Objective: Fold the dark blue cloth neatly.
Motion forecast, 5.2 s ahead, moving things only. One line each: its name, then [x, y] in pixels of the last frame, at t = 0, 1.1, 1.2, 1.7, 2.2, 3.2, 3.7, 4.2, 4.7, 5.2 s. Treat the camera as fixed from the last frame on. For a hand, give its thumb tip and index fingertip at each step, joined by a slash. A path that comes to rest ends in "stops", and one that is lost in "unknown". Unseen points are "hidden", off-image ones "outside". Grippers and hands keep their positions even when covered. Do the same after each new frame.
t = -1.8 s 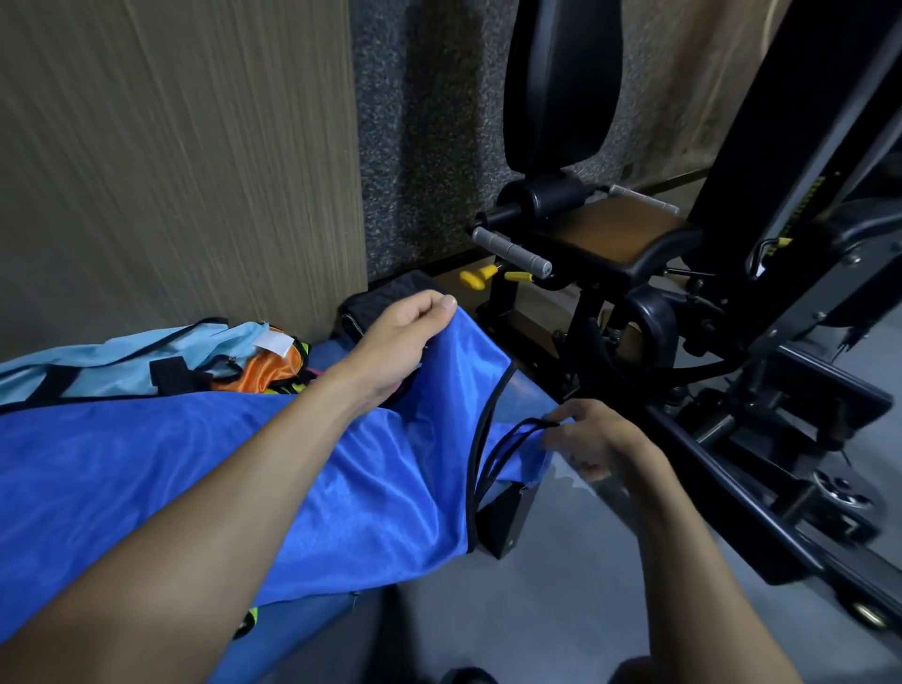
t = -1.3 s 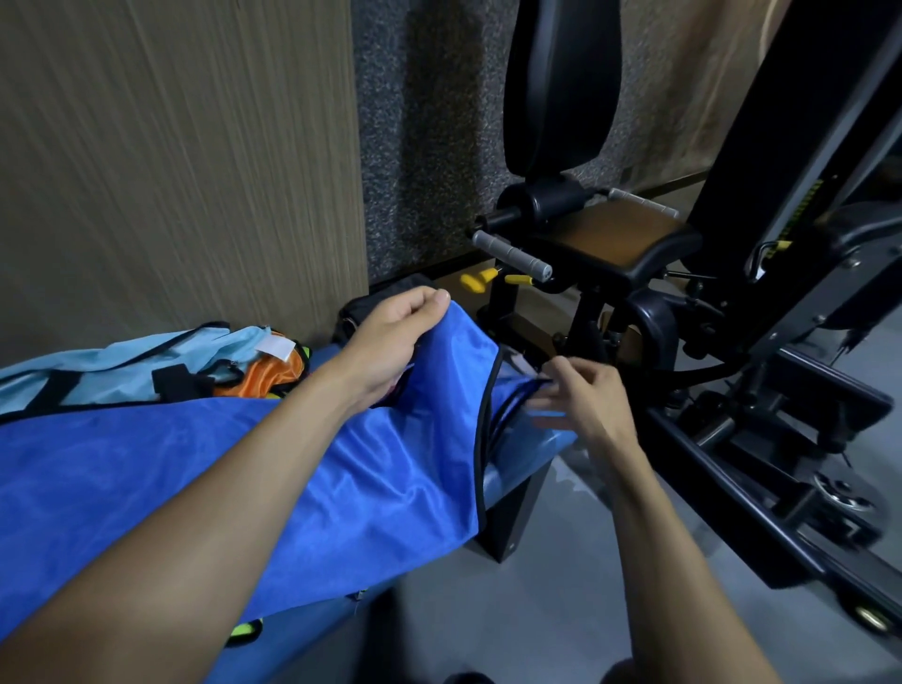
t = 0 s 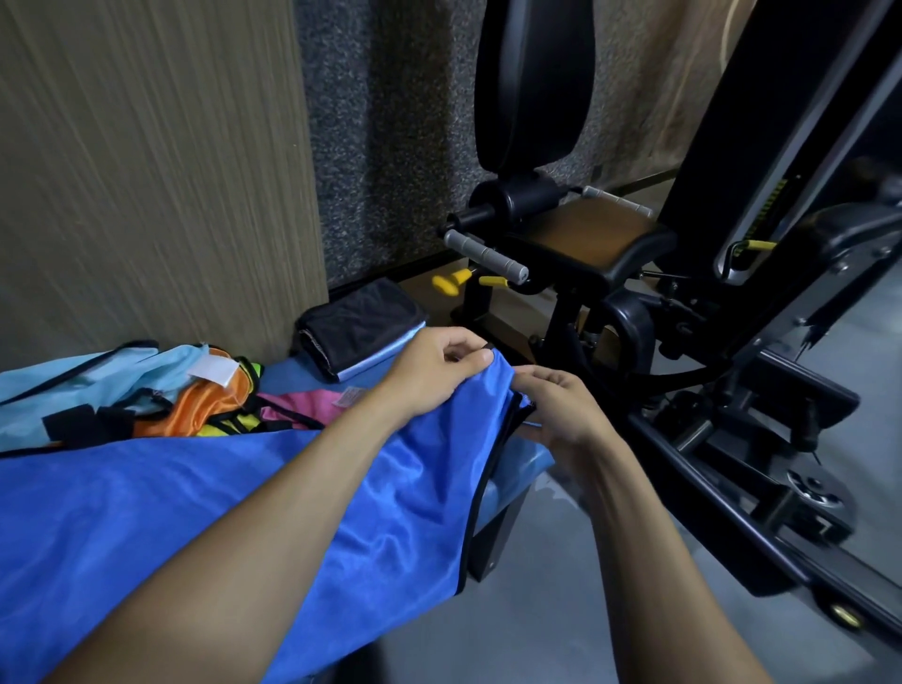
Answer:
dark blue cloth with black trim: [282, 536] [284, 536] [285, 536] [208, 543] [141, 570] [19, 662] [12, 612] [10, 641] [29, 624] [40, 629]
left hand: [487, 355]/[490, 357] [487, 356]/[477, 352] [489, 356]/[480, 351] [422, 377]/[429, 355] [330, 534]/[329, 471] [35, 526]/[79, 464] outside outside outside outside
right hand: [504, 382]/[491, 383] [519, 406]/[527, 406] [525, 402]/[528, 396] [483, 378]/[495, 397] [483, 366]/[494, 383] [29, 441]/[56, 463] outside [29, 504]/[9, 478] [113, 499]/[119, 478] [119, 453]/[112, 454]

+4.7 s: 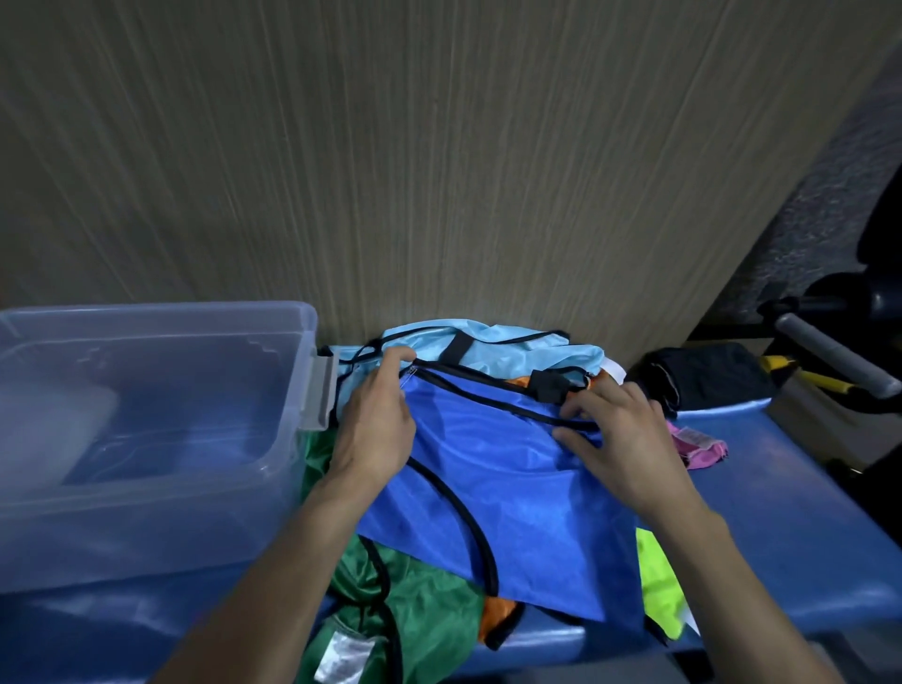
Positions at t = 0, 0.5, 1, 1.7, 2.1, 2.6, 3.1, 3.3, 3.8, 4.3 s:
dark blue cloth with black trim: [507, 487] [512, 493] [515, 500] [512, 494] [510, 494] [503, 494] [487, 477] [485, 476] [490, 480] [499, 500]
left hand: [389, 397]/[409, 354] [390, 396]/[405, 351] [465, 412]/[471, 394] [442, 403]/[447, 390] [415, 397]/[433, 384] [410, 398]/[431, 383] [602, 540]/[584, 497] [587, 605]/[594, 573] [574, 608]/[573, 594] [433, 389]/[416, 371]
right hand: [558, 434]/[568, 422] [572, 406]/[572, 405] [550, 424]/[563, 425] [550, 430]/[570, 427] [584, 444]/[606, 442] [598, 443]/[607, 435] [592, 422]/[618, 428] [588, 427]/[609, 427] [610, 458]/[625, 462] [591, 457]/[628, 449]

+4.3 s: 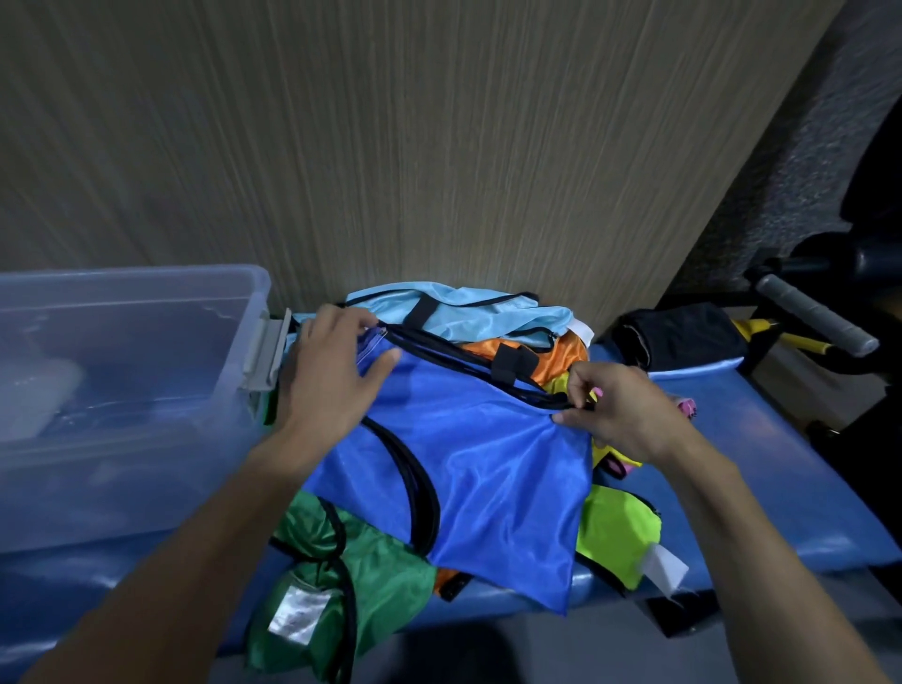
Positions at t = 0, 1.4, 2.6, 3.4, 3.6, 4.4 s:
dark blue cloth with black trim: [458, 458] [462, 454] [448, 449] [480, 459] [539, 482] [461, 465]
left hand: [391, 350]/[374, 332] [385, 325]/[382, 331] [494, 461]/[493, 375] [544, 477]/[543, 392] [591, 490]/[587, 405] [438, 378]/[432, 393]
right hand: [553, 415]/[588, 405] [502, 348]/[506, 334] [541, 422]/[567, 458] [581, 436]/[580, 433] [621, 438]/[627, 429] [396, 432]/[427, 399]

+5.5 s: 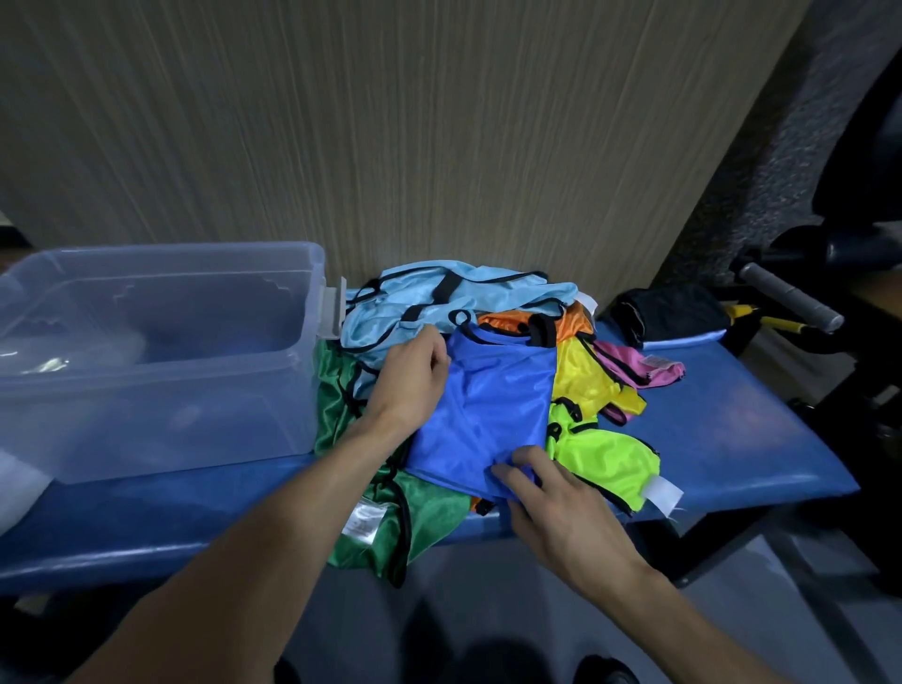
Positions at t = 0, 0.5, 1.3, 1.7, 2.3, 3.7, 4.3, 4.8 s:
dark blue cloth with black trim: [485, 409] [486, 406] [484, 393] [508, 364] [479, 414] stops
left hand: [436, 358]/[436, 364] [466, 498]/[477, 453] [486, 487]/[466, 444] [448, 355]/[451, 351] [442, 333]/[435, 350] [509, 449]/[520, 443] stops
right hand: [518, 509]/[500, 475] [529, 498]/[503, 467] [508, 443]/[503, 440] [603, 323]/[595, 326] [510, 363]/[524, 345] [515, 512]/[543, 503] [502, 525]/[521, 528] [504, 555]/[511, 553]

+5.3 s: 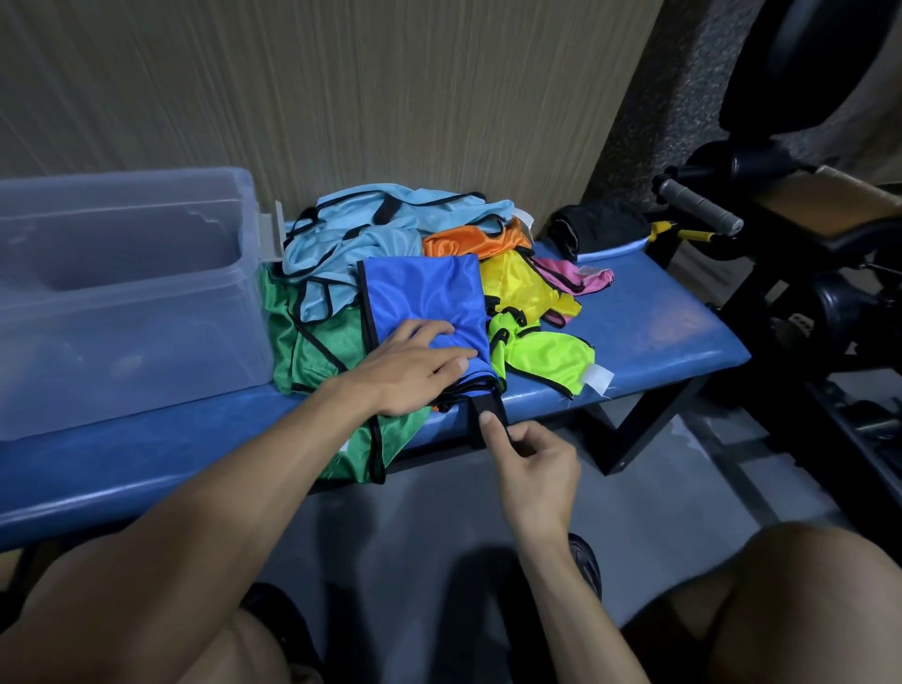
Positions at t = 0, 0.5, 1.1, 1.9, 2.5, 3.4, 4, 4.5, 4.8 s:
left hand: [463, 358]/[474, 349] [444, 376]/[485, 367] [446, 381]/[485, 368] [446, 380]/[468, 377] [400, 381]/[408, 362] [386, 412]/[369, 405] [384, 386]/[366, 380] [377, 390]/[383, 385] [391, 399]/[420, 380]
right hand: [489, 414]/[503, 459] [475, 437]/[465, 449] [489, 424]/[484, 418] [470, 352]/[475, 356] [466, 357]/[478, 349] [467, 397]/[451, 358] [468, 381]/[454, 359] [471, 391]/[456, 362] [468, 394]/[453, 362]

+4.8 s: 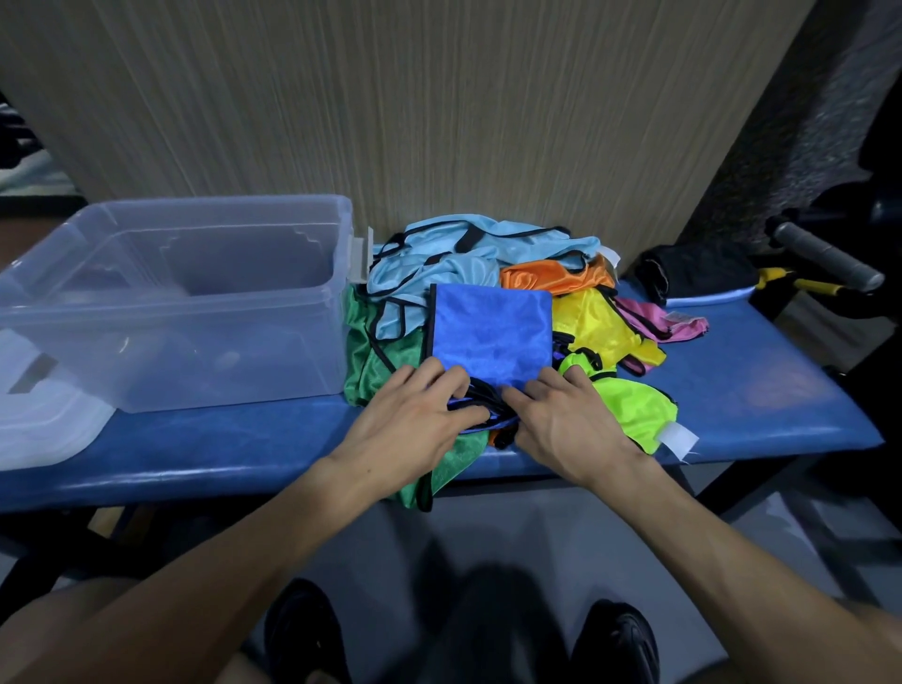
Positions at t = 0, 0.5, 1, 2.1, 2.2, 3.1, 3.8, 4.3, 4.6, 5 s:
dark blue cloth with black trim: [489, 353] [490, 353] [487, 359] [485, 358] [485, 357] [476, 366] [474, 362] [483, 363] [484, 374] [486, 375]
left hand: [449, 427]/[480, 413] [465, 432]/[446, 424] [459, 442]/[436, 439] [462, 459]/[468, 418] [451, 447]/[464, 410] [444, 391]/[455, 373] [462, 427]/[448, 395] [467, 409]/[443, 409] [462, 405]/[430, 415] [466, 362]/[419, 396]
right hand: [529, 433]/[517, 398] [531, 428]/[520, 398] [534, 433]/[519, 397] [486, 435]/[495, 378] [487, 438]/[482, 369] [516, 433]/[524, 401] [528, 424]/[518, 413] [520, 371]/[512, 395] [529, 369]/[523, 407] [529, 346]/[561, 385]

